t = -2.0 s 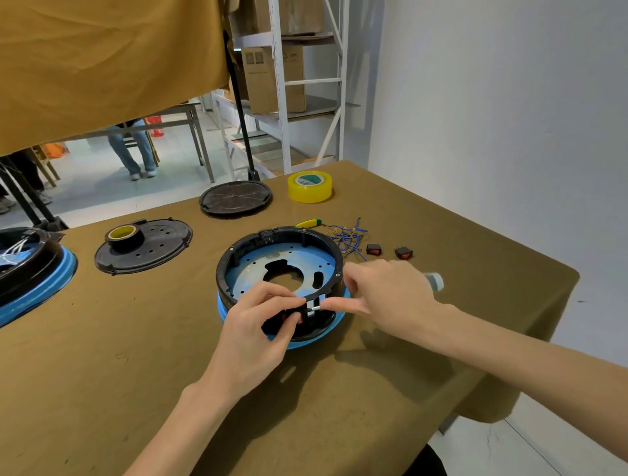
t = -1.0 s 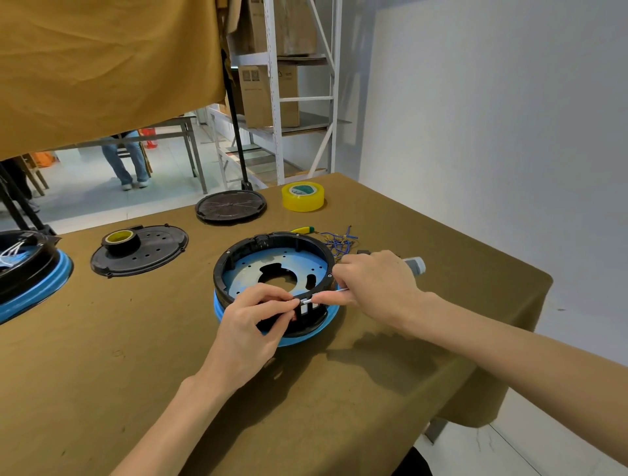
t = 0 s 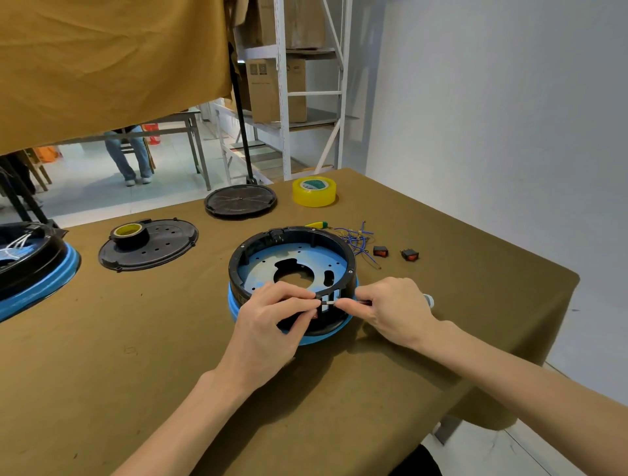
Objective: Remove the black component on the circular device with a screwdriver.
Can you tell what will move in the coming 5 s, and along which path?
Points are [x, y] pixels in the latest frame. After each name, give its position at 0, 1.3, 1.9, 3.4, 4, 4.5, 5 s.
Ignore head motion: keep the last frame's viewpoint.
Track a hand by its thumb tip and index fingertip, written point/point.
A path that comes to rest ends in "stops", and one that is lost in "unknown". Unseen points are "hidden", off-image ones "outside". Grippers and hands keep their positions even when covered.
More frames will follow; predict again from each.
grey-handled screwdriver: [380, 302] [378, 279] [372, 270] [364, 255] [364, 255] [362, 259] [388, 284]
right hand: [339, 296]/[375, 311] [334, 297]/[359, 270] [332, 290]/[352, 273] [316, 290]/[334, 266] [316, 291]/[349, 264] [323, 298]/[344, 274] [347, 295]/[352, 263]

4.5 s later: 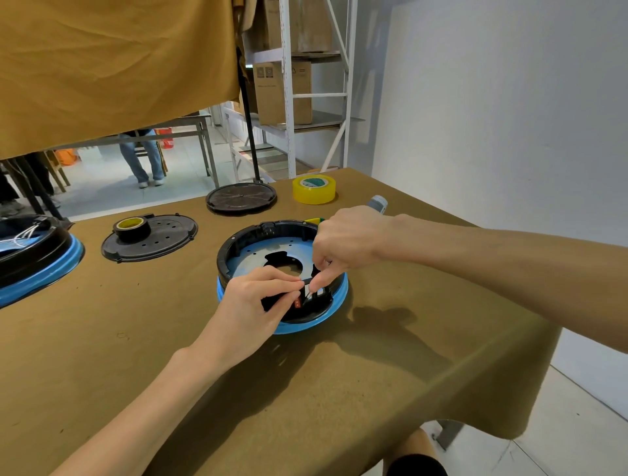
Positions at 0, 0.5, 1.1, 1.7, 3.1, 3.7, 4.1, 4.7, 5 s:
grey-handled screwdriver: [344, 246] [371, 273] [383, 312] [387, 294] [381, 301] [347, 306] [354, 285] [363, 275] [363, 275]
black and red rocker switch: [297, 302] [297, 302] [297, 302] [293, 299] [378, 253] [378, 253] [378, 253] hidden hidden
left hand: [291, 295]/[304, 280] [291, 295]/[301, 281] [291, 296]/[301, 281] [272, 298]/[291, 281] [270, 298]/[286, 279] [267, 300]/[275, 276] [280, 304]/[290, 281] [283, 304]/[294, 278] [284, 304]/[295, 283]
right hand: [308, 287]/[333, 265] [334, 285]/[341, 255] [354, 283]/[361, 286] [276, 305]/[302, 311] [363, 275]/[370, 282] [321, 299]/[354, 312] [330, 291]/[365, 293] [337, 283]/[384, 275] [337, 285]/[385, 274]

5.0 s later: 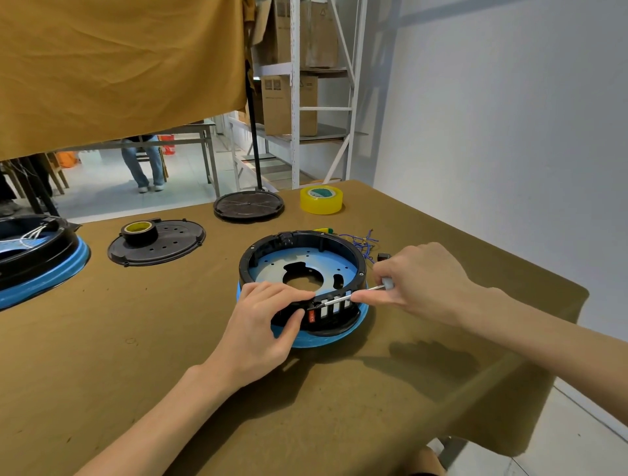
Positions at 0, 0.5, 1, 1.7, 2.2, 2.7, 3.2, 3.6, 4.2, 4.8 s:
grey-handled screwdriver: [383, 286] [378, 271] [372, 267] [364, 262] [374, 265] [353, 253] [376, 271] [363, 260] [369, 252] [338, 235]
right hand: [355, 295]/[402, 285] [346, 286]/[388, 272] [325, 262]/[378, 268] [319, 261]/[366, 262] [333, 258]/[378, 265] [312, 256]/[355, 249] [330, 263]/[379, 272] [318, 258]/[366, 255] [320, 251]/[368, 250] [307, 246]/[343, 242]

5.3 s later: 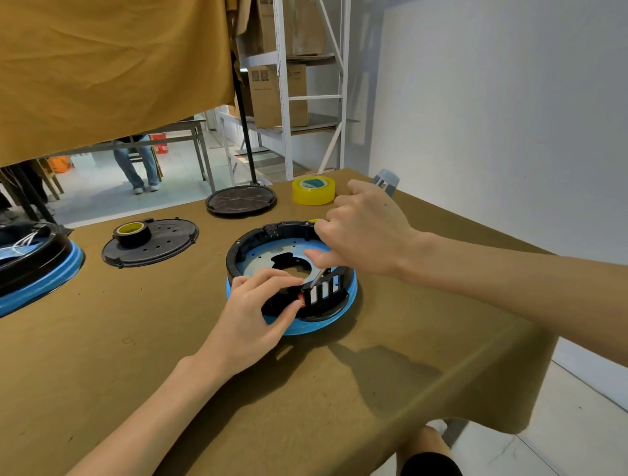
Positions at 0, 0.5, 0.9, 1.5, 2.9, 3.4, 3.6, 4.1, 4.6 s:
grey-handled screwdriver: [349, 236] [363, 238] [351, 245] [356, 253] [376, 291] [372, 273] stops
black and red rocker switch: [301, 298] [301, 298] [301, 298] [301, 298] [301, 298] [307, 302] [328, 285] [409, 261] hidden
left hand: [298, 304]/[303, 280] [288, 299]/[301, 279] [291, 297]/[300, 279] [296, 301]/[302, 286] [297, 297]/[300, 288] [274, 299]/[297, 284] stops
right hand: [306, 244]/[349, 234] [319, 239]/[363, 236] [311, 244]/[355, 242] [312, 252]/[355, 252] [361, 276]/[368, 279] [290, 300]/[290, 278] [319, 285]/[322, 275] [398, 266]/[400, 261] [376, 242]/[387, 235]

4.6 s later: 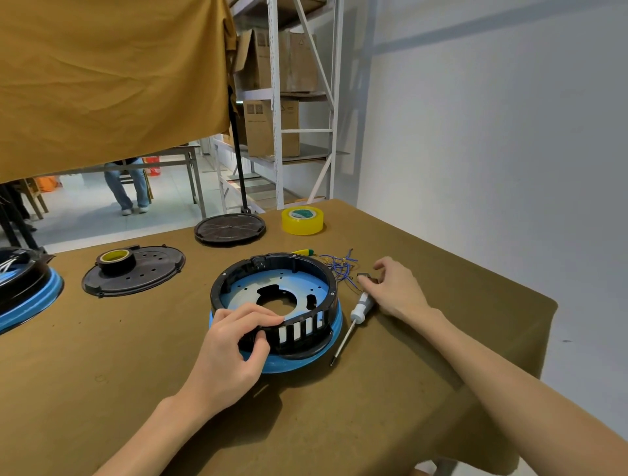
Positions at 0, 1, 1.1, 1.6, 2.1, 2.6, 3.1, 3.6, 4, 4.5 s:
black and blue circular device: [276, 311] [276, 311] [276, 311] [276, 311] [278, 311] [257, 334] [269, 330] [258, 333] [253, 332] [256, 326]
black plastic socket component: [258, 263] [258, 263] [258, 263] [258, 263] [258, 263] [210, 290] [216, 288] [227, 304] [237, 319] [251, 339]
left hand: [262, 335]/[281, 320] [264, 333]/[281, 321] [264, 332]/[281, 321] [264, 333]/[282, 320] [272, 336]/[278, 319] [277, 354]/[270, 341] [218, 298]/[225, 293] [295, 355]/[274, 360] [292, 357]/[278, 351] [249, 357]/[258, 324]
right hand: [361, 276]/[372, 268] [363, 294]/[358, 269] [365, 292]/[361, 263] [394, 290]/[388, 284] [310, 298]/[308, 293] [350, 289]/[329, 286] [359, 322]/[340, 308] [296, 288]/[296, 270] [301, 283]/[297, 268] [302, 278]/[296, 265]

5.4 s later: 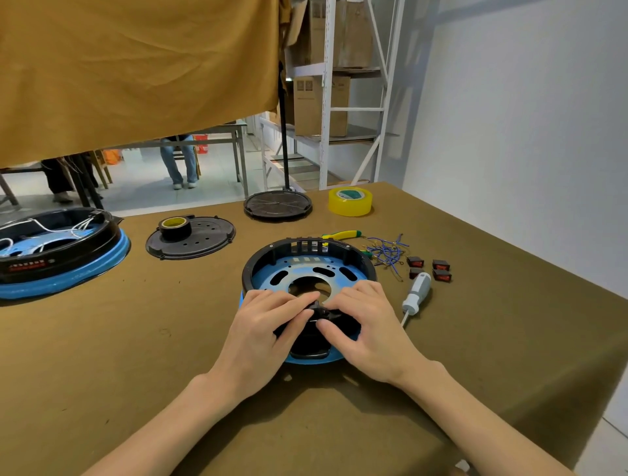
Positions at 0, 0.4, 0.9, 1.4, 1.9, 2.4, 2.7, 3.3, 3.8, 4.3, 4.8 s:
black plastic socket component: [318, 311] [317, 310] [316, 312] [317, 312] [319, 311] [318, 311] [318, 309] [317, 308] [315, 295] [378, 253] [383, 274]
left hand: [304, 310]/[314, 287] [303, 312]/[310, 286] [301, 314]/[311, 288] [303, 314]/[313, 288] [305, 313]/[314, 288] [304, 314]/[314, 289] [304, 310]/[314, 287] [303, 310]/[313, 288] [304, 302]/[308, 270] [303, 314]/[311, 312] [300, 314]/[306, 313]
right hand: [317, 317]/[319, 315] [316, 312]/[319, 319] [318, 313]/[317, 320] [319, 313]/[317, 318] [321, 313]/[318, 317] [321, 315]/[316, 317] [319, 311]/[315, 312] [320, 311]/[317, 309] [320, 301]/[320, 305] [386, 260]/[384, 264] [384, 264]/[385, 258]

